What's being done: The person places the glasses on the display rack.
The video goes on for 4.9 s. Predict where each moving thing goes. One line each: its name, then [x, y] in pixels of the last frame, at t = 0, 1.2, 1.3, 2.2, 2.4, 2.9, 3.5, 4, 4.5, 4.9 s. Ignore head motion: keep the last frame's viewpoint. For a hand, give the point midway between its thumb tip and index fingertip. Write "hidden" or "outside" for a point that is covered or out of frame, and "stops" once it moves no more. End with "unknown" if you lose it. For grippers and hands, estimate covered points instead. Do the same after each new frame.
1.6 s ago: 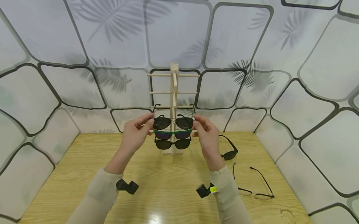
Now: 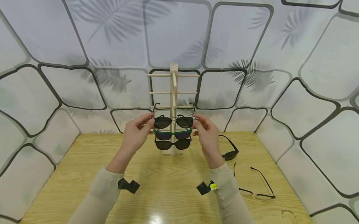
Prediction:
thick black sunglasses: [223, 156] [223, 156] [223, 156] [223, 156] [223, 156] [223, 156] [223, 156] [224, 155] [225, 150] [228, 145]
left hand: [154, 117] [166, 149] [171, 153] [203, 157] [206, 157] [210, 155] [211, 156] [212, 152] [211, 145] [211, 138]
right hand: [194, 118] [209, 128] [212, 130] [235, 140] [237, 142] [237, 146] [235, 147] [237, 146] [240, 141] [245, 137]

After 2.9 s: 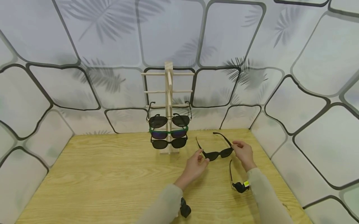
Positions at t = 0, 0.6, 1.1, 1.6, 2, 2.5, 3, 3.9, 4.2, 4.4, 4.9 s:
thick black sunglasses: [219, 154] [219, 154] [220, 152] [221, 147] [224, 143] [226, 139] [228, 134] [220, 129] [211, 127] [206, 125] [191, 123]
left hand: [206, 153] [207, 154] [208, 150] [207, 143] [207, 136] [208, 131] [209, 125] [197, 121] [188, 118] [182, 117] [167, 114]
right hand: [232, 144] [231, 144] [232, 144] [236, 138] [240, 134] [244, 130] [249, 125] [243, 118] [234, 115] [230, 113] [215, 111]

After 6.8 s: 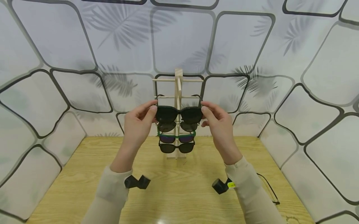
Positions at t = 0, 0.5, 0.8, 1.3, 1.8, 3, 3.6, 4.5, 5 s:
left hand: [157, 104] [158, 101] [158, 101] [158, 99] [158, 98] [158, 98] [149, 108] [194, 161] [218, 177]
right hand: [202, 105] [201, 103] [200, 103] [199, 101] [199, 100] [200, 100] [211, 110] [239, 147] [260, 165]

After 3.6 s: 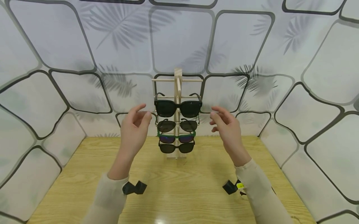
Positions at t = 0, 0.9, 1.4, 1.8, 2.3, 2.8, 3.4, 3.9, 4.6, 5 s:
clear-lens eyeglasses: [260, 198] [260, 198] [260, 198] [260, 198] [260, 198] [260, 199] [260, 203] [258, 202] [254, 196] [250, 190]
left hand: [148, 109] [194, 161] [219, 177] [233, 182] [241, 190] [246, 194] [247, 197] [243, 195] [236, 188] [232, 180]
right hand: [211, 110] [239, 147] [260, 164] [277, 175] [281, 186] [279, 191] [274, 193] [269, 190] [265, 185] [262, 178]

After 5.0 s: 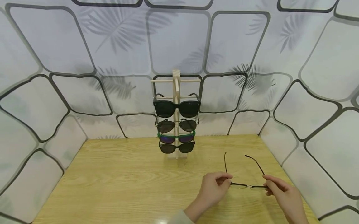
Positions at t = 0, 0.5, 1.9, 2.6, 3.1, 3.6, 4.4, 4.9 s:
clear-lens eyeglasses: [249, 187] [245, 171] [224, 133] [203, 115] [188, 109] [182, 104] [181, 97] [179, 92]
left hand: [232, 178] [228, 164] [203, 127] [180, 111] [165, 104] [160, 98] [159, 92] [158, 87]
right hand: [262, 176] [261, 160] [248, 126] [225, 109] [210, 103] [204, 97] [200, 91] [198, 87]

